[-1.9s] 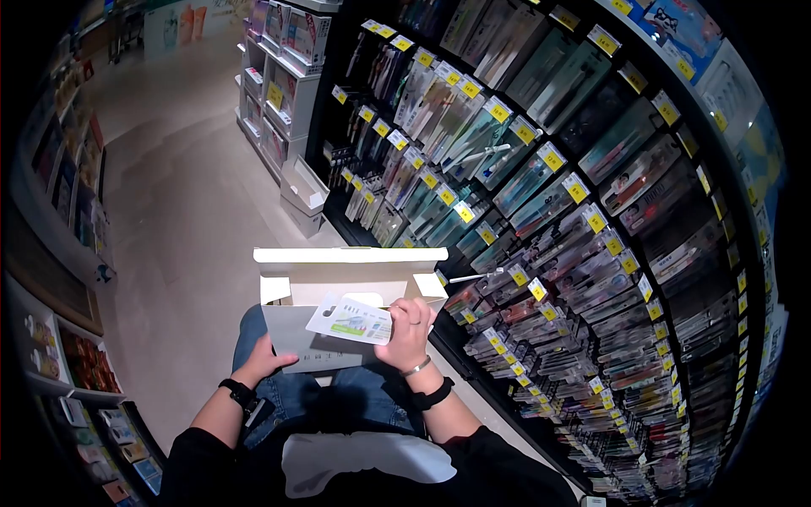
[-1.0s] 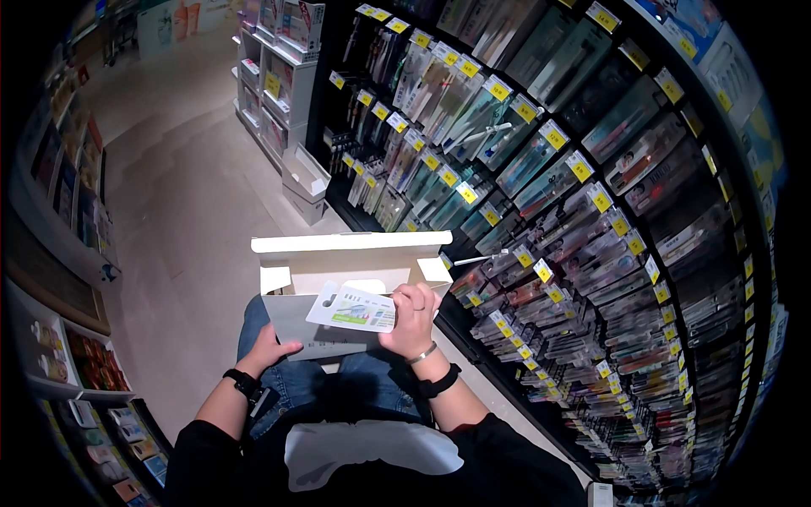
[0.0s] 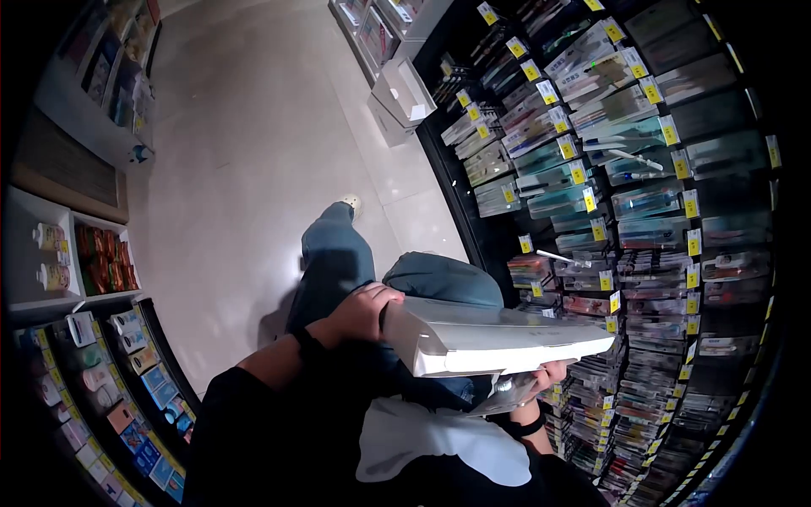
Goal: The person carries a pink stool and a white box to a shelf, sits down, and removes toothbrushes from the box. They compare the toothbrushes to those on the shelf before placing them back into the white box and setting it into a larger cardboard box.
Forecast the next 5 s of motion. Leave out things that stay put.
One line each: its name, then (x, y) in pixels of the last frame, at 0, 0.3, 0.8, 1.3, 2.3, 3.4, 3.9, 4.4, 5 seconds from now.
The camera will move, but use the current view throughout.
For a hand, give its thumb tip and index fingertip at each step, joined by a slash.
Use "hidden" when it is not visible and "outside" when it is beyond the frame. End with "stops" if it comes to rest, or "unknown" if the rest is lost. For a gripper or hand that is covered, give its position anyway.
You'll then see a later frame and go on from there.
white cardboard toothbrush box: (488, 337) (488, 339) (436, 213) (415, 139) (405, 141) stops
green-and-white toothbrush pack: (507, 394) (510, 388) (562, 309) (459, 166) (451, 165) (467, 161) (465, 155) stops
left hand: (395, 327)/(401, 298) (392, 332)/(404, 297) (378, 256)/(365, 237) (415, 150)/(424, 155) (408, 152)/(406, 158) (415, 161)/(411, 168) (412, 160)/(409, 165) stops
right hand: (509, 360)/(536, 361) (508, 355)/(535, 360) (533, 294)/(554, 280) (460, 164)/(447, 164) (448, 173)/(435, 170) (464, 161)/(468, 161) (463, 156)/(467, 155) (464, 153)/(467, 153) (465, 148)/(468, 151)

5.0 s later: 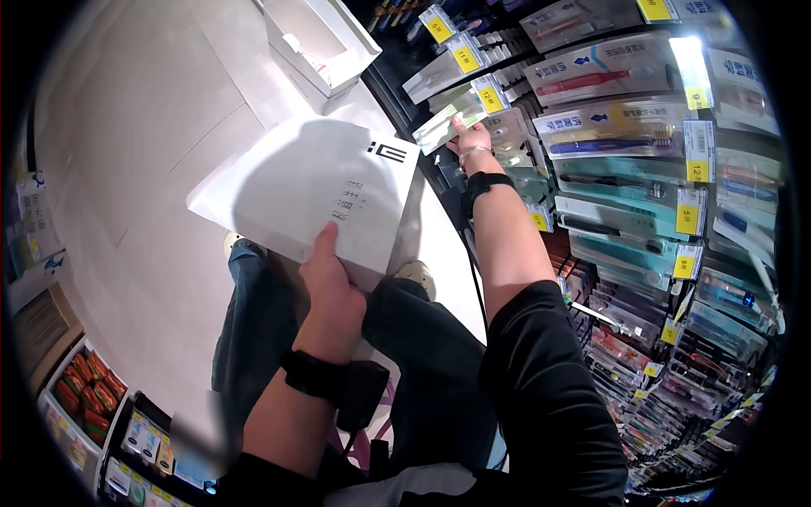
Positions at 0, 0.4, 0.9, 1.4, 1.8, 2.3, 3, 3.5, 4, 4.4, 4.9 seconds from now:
white cardboard toothbrush box: (310, 196) (310, 192) (279, 292) outside outside outside outside outside outside stops
green-and-white toothbrush pack: (450, 119) (452, 101) hidden hidden hidden hidden hidden hidden hidden hidden hidden
left hand: (330, 225)/(332, 223) (332, 234)/(332, 229) (299, 460)/(229, 419) unknown
right hand: (452, 116)/(457, 119) (445, 129)/(450, 137) (600, 422)/(604, 406) unknown

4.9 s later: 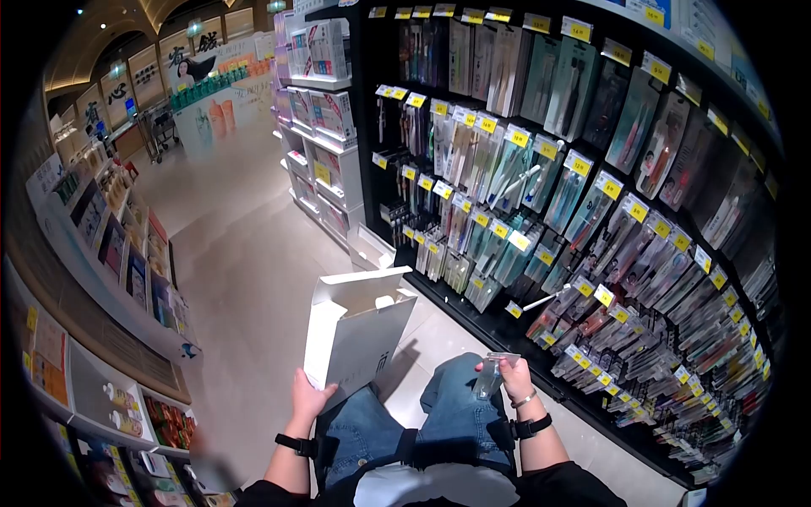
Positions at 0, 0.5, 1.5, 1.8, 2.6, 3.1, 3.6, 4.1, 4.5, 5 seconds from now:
white cardboard toothbrush box: (359, 333) (367, 288) (398, 223) (395, 224) (392, 225) (388, 224) (377, 225) (404, 295) (429, 362) (428, 393)
green-and-white toothbrush pack: (490, 375) (484, 357) (434, 276) (434, 266) (426, 264) (428, 274) (428, 282) (545, 284) (564, 358) hidden
left hand: (336, 386)/(309, 373) (338, 346)/(324, 337) (385, 292)/(382, 294) (385, 292)/(384, 294) (384, 292)/(382, 294) (383, 293)/(382, 294) (373, 297)/(357, 291) (343, 321)/(335, 311) (334, 386)/(319, 361) (328, 395)/(318, 367)
right hand: (503, 361)/(486, 362) (478, 366)/(477, 352) (430, 274)/(436, 272) (430, 259)/(435, 257) (427, 256)/(436, 260) (435, 264)/(438, 267) (433, 277)/(435, 277) (587, 286)/(591, 276) (583, 366)/(593, 344) (525, 430)/(555, 379)

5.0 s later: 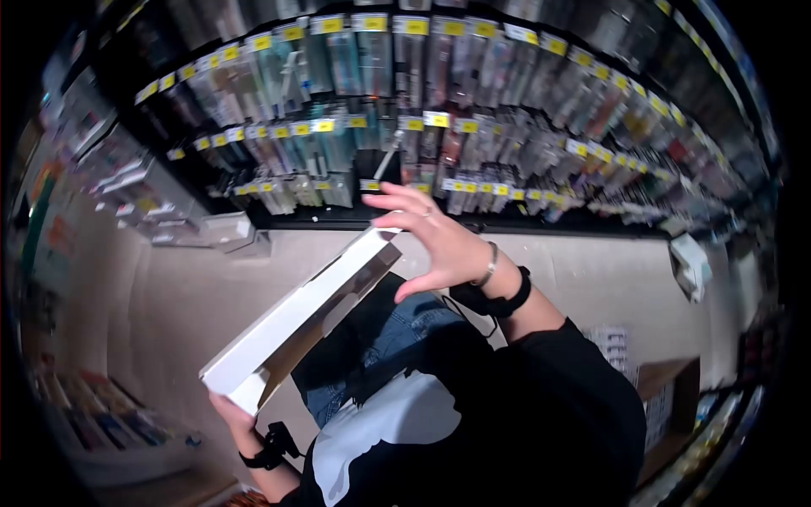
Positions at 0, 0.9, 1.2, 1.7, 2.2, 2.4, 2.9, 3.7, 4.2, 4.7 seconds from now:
white cardboard toothbrush box: (308, 317) (682, 345) (719, 381) (678, 379) (677, 382) (671, 385) (656, 379) (592, 385) (593, 369) (585, 350)
left hand: (250, 382)/(226, 365) (533, 290)/(537, 224) (550, 282)/(560, 255) (547, 290)/(552, 279) (589, 319)/(595, 310) (581, 316)/(587, 306) (604, 311)/(610, 300) (580, 380)/(576, 357) (584, 375)/(587, 347) (569, 363)/(566, 350)
right hand: (400, 294)/(378, 225) (665, 419)/(700, 398) (631, 404)/(637, 407) (600, 392)/(597, 398) (595, 401)/(597, 406) (592, 399)/(591, 407) (564, 436)/(562, 442) (552, 447)/(562, 449) (601, 395)/(600, 397) (596, 375)/(597, 376)

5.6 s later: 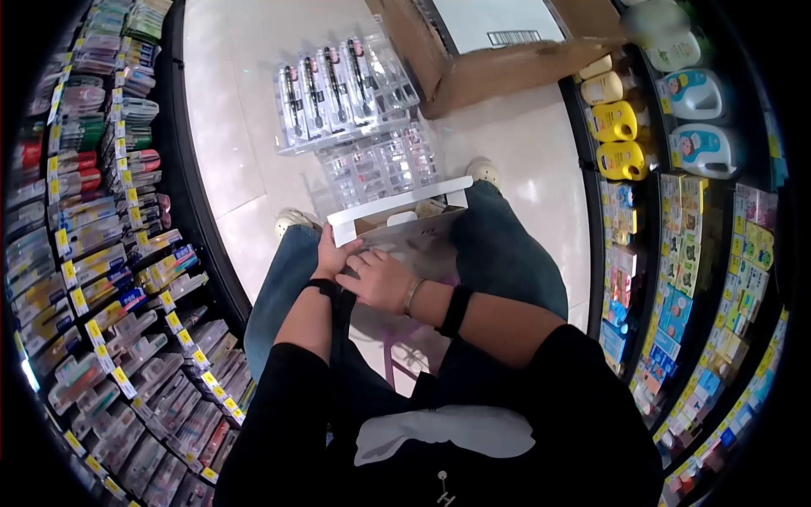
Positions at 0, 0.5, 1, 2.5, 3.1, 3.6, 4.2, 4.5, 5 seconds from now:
white cardboard toothbrush box: (399, 215) (365, 203) (392, 205) (398, 198) stops
white cardboard box with barcode: (501, 23) hidden hidden (513, 10) (516, 12) hidden hidden outside outside
left hand: (359, 240)/(343, 224) (328, 221)/(308, 208) (359, 229)/(336, 212) (477, 8)/(460, 12) (479, 5)/(472, 15) unknown
right hand: (358, 295)/(342, 278) (374, 297)/(367, 280) (377, 297)/(372, 281) (395, 263)/(384, 256) (414, 264)/(409, 257) (379, 324)/(371, 314) outside outside unknown

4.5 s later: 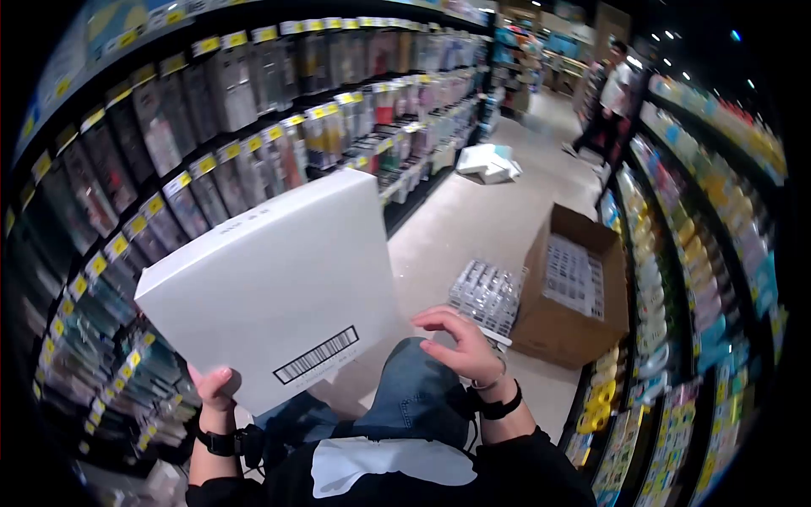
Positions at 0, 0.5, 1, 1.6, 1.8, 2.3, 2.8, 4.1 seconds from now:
white cardboard box with barcode: (276, 292) (180, 388) (255, 425) (277, 432) (291, 425) (295, 420) (286, 425) (324, 421)
left hand: (227, 372)/(218, 326) (219, 466)/(175, 454) (266, 490)/(229, 482) (265, 431)/(268, 415) (278, 418)/(279, 404) (281, 412)/(282, 403) (260, 412)/(262, 417) (289, 407)/(290, 413)
right hand: (424, 346)/(421, 323) (215, 343)/(164, 295) (274, 421)/(232, 388) (305, 434)/(261, 423) (313, 428)/(275, 414) (310, 415)/(276, 410) (299, 420)/(297, 417) (319, 386)/(320, 382)

